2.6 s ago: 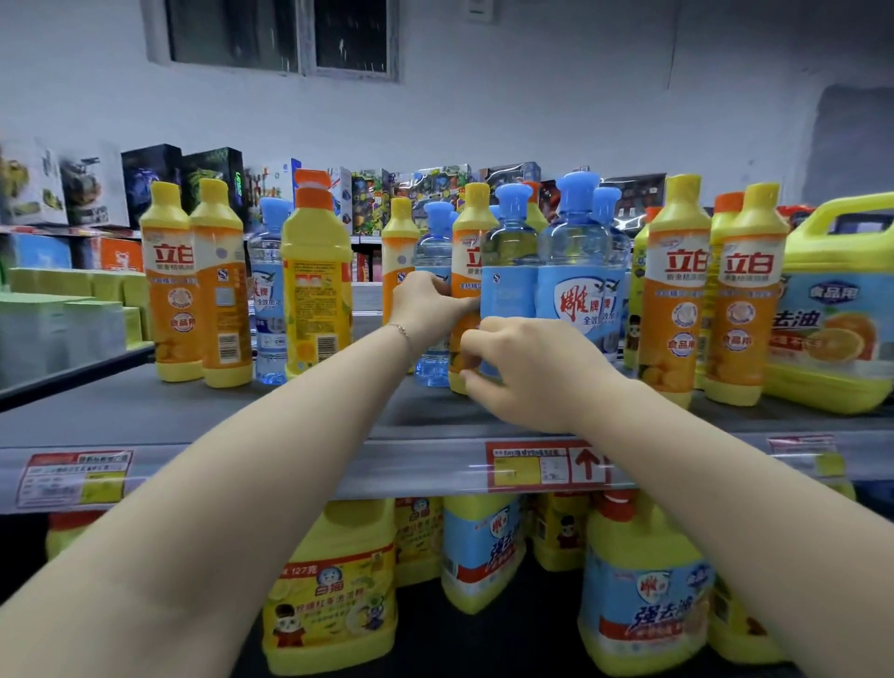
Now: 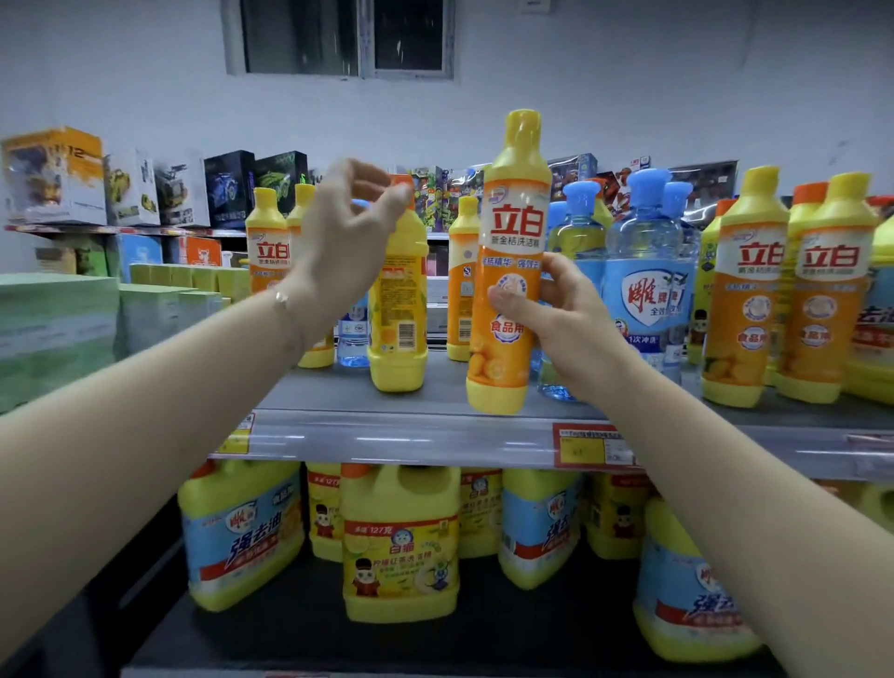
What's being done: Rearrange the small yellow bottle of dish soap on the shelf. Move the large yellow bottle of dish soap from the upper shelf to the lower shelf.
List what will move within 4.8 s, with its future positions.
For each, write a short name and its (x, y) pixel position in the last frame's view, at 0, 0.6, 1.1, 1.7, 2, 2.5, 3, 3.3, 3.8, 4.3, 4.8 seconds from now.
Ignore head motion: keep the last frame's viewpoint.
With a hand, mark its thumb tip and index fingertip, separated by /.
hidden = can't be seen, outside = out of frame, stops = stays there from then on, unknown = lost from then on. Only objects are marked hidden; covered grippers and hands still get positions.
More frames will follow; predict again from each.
slim yellow dish soap bottle with orange label: (510, 266) (547, 270) (520, 266) (504, 283) stops
large yellow pump jug with yellow cat label: (398, 287) (398, 287) (409, 286) (419, 289) (419, 290) (407, 289) (380, 287) (353, 286) (345, 207) (521, 370) (721, 472)
left hand: (413, 180)/(395, 176) (433, 337)/(378, 304) (448, 320)/(389, 303) (402, 261)/(385, 276) (405, 248)/(385, 278) (405, 300)/(369, 298) (381, 350)/(381, 309) (357, 341)/(355, 299) (351, 300)/(357, 243) (498, 429)/(500, 374) (709, 540)/(652, 459)
right hand: (488, 289)/(503, 259) (525, 284)/(542, 259) (495, 278)/(517, 256) (478, 293)/(501, 273) (474, 300)/(508, 284) (436, 317)/(468, 325) (400, 318)/(428, 289) (374, 310)/(390, 278) (393, 249)/(405, 214) (573, 441)/(594, 364) (789, 561)/(792, 470)

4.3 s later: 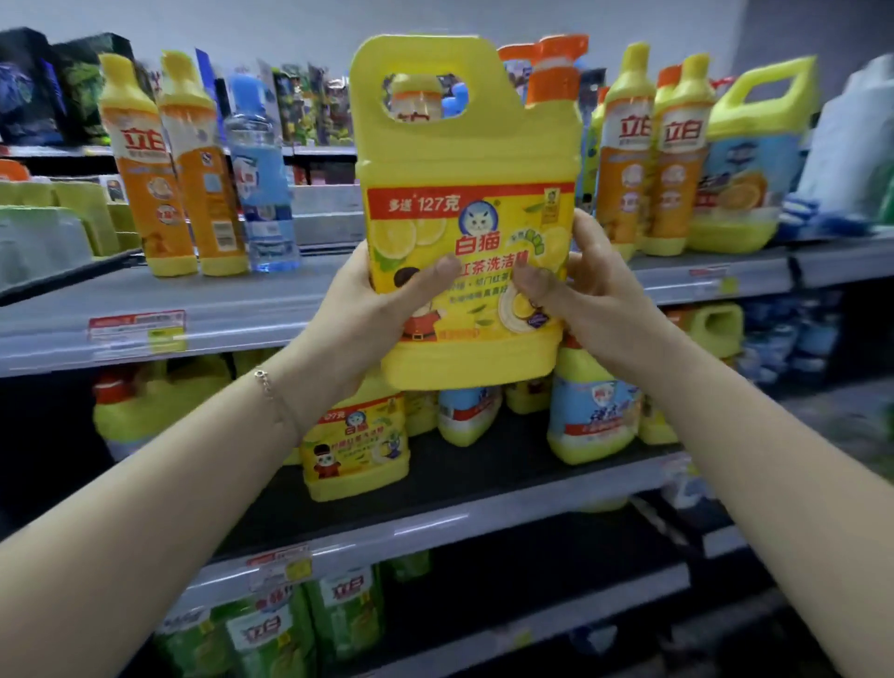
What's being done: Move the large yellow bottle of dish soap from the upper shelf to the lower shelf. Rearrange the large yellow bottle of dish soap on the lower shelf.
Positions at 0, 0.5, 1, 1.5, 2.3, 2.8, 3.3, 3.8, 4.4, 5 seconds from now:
large yellow pump jug with yellow cat label: (468, 217) (612, 294) (654, 361) (618, 405) (553, 397) (461, 414) (405, 424) (357, 427) stops
large yellow pump jug with blue label: (156, 408) (156, 408) (156, 408) (156, 408) (156, 408) (156, 408) (156, 408) (156, 408) (156, 408) (162, 437)
left hand: (459, 260)/(446, 230) (612, 337)/(566, 300) (668, 402)/(614, 371) (635, 443)/(582, 408) (557, 433)/(524, 401) (459, 445)/(435, 416) (404, 459)/(329, 418) (353, 464)/(326, 435) (333, 483)/(308, 452) (204, 453)/(149, 431)
right hand: (517, 268)/(523, 214) (660, 342)/(661, 287) (699, 396)/(687, 346) (649, 427)/(644, 378) (579, 422)/(581, 376) (483, 439)/(488, 396) (425, 455)/(437, 409) (378, 455)/(395, 409) (338, 483)/(338, 461) (228, 498)/(232, 490)

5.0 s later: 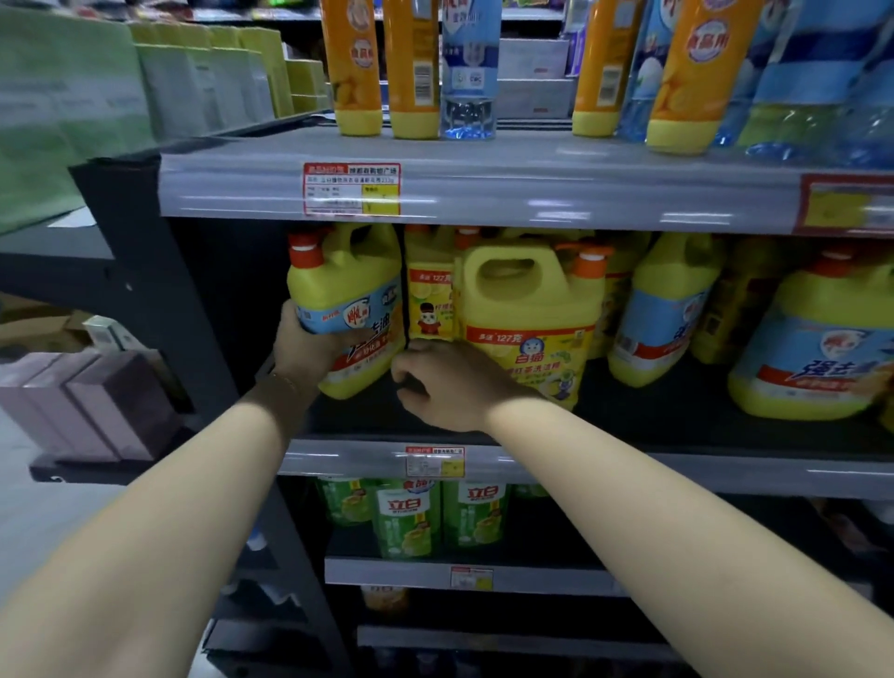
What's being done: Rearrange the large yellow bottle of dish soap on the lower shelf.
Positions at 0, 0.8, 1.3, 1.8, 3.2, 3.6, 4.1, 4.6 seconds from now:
large yellow pump jug with blue label: (349, 310) (344, 344) (541, 346) (755, 353) (841, 350) (830, 353) stops
left hand: (371, 334)/(322, 302) (331, 407)/(311, 347) (536, 421)/(508, 351) (783, 407)/(722, 344) (848, 388)/(806, 347) outside outside outside
right hand: (399, 386)/(400, 377) (368, 392)/(384, 313) (581, 406)/(591, 334) (806, 405)/(818, 342) outside outside outside outside

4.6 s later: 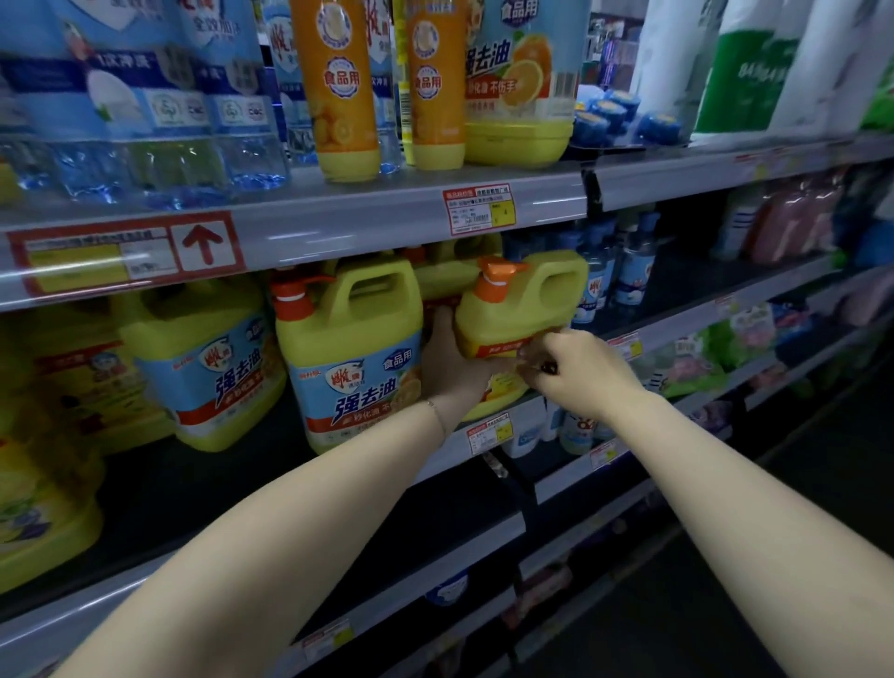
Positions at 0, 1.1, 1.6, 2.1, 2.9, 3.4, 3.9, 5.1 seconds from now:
large yellow pump jug with yellow cat label: (35, 482) (35, 482) (35, 482) (35, 482) (35, 482) outside outside outside
large yellow pump jug with yellow cat label: (514, 333) outside outside outside outside hidden hidden hidden
left hand: (520, 351)/(466, 303) outside outside outside outside outside outside outside
right hand: (518, 367)/(534, 371) (28, 532)/(97, 407) outside outside outside outside outside outside

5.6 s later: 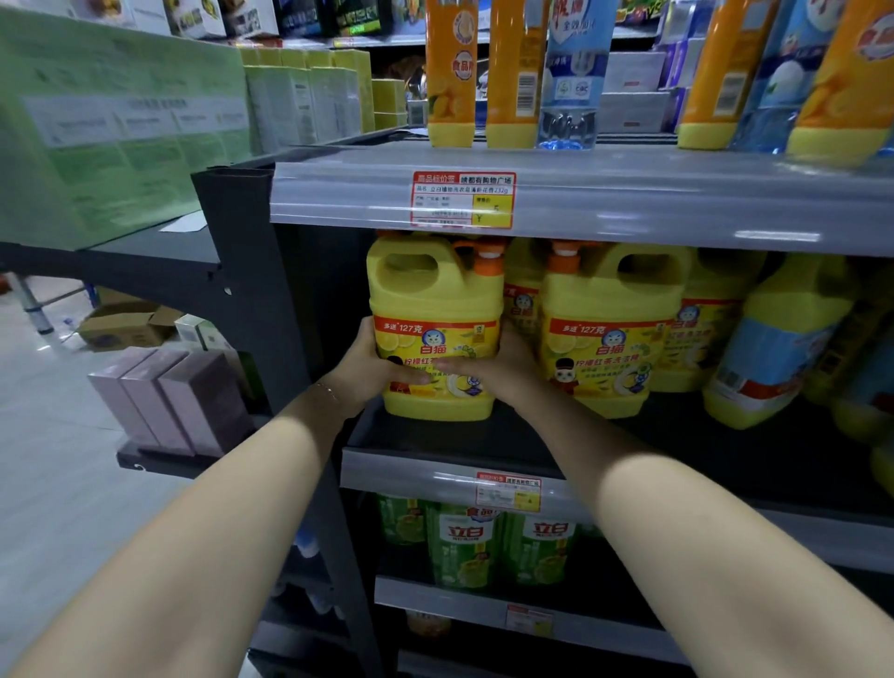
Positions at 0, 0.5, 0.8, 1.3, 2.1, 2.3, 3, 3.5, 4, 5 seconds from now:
large yellow pump jug with yellow cat label: (610, 331) (610, 331) (600, 332) (556, 328) (528, 338) stops
large yellow pump jug with blue label: (775, 343) (775, 343) (775, 343) (775, 343) (775, 343) (774, 343) (799, 347) (811, 344) stops
left hand: (427, 384)/(401, 320) (431, 374)/(405, 369) (584, 412)/(560, 354) (587, 402)/(526, 345) (687, 408)/(663, 372) (782, 401)/(728, 360) (792, 407)/(752, 351) outside outside outside
right hand: (427, 364)/(469, 319) (488, 360)/(502, 369) (620, 338)/(692, 311) (575, 355)/(611, 335) (706, 386)/(704, 397) (773, 379)/(777, 389) (843, 399)/(850, 402) outside outside outside

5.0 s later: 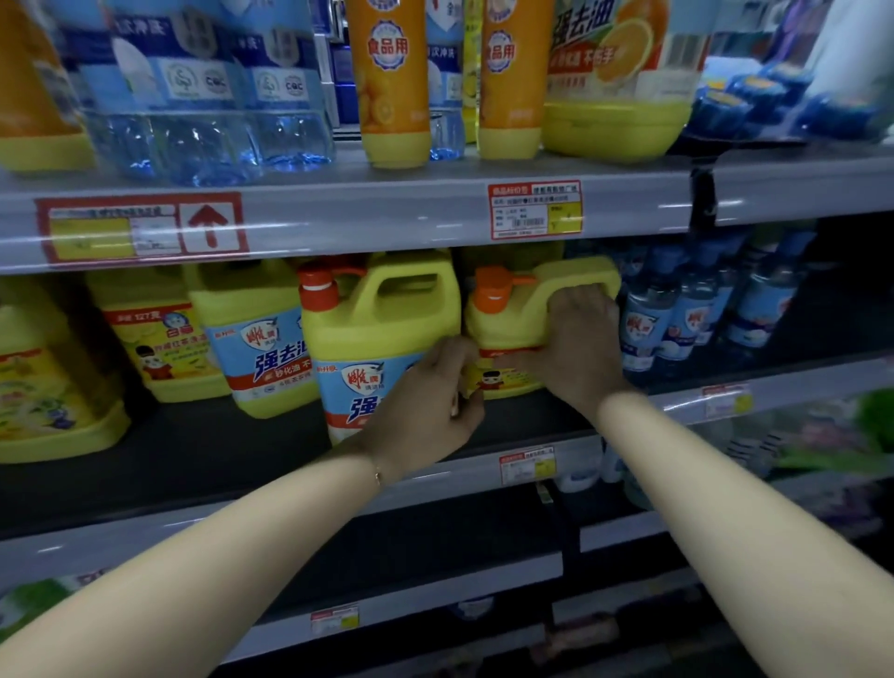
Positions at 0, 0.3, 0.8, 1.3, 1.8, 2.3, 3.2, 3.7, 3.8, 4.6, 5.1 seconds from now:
large yellow pump jug with yellow cat label: (538, 324) (546, 350) (526, 382) (298, 413) outside outside stops
large yellow pump jug with blue label: (258, 338) (258, 338) (258, 338) (258, 338) (258, 338) (258, 338) (258, 338) (261, 339) (252, 341) (172, 405) (406, 419)
left hand: (483, 396)/(477, 358) (514, 420)/(467, 330) (529, 416)/(481, 336) (281, 468)/(252, 381) outside outside (117, 440)/(121, 402) (279, 340)/(252, 317) (266, 344)/(242, 312) (145, 456)/(159, 365) (401, 472)/(384, 372)
right hand: (490, 362)/(541, 316) (495, 378)/(555, 329) (507, 364)/(560, 296) (316, 434)/(364, 340) outside/(38, 358) outside/(41, 357) (141, 408)/(154, 387) (224, 384)/(239, 367) (226, 379)/(229, 346) (151, 447)/(246, 363) (401, 445)/(478, 383)

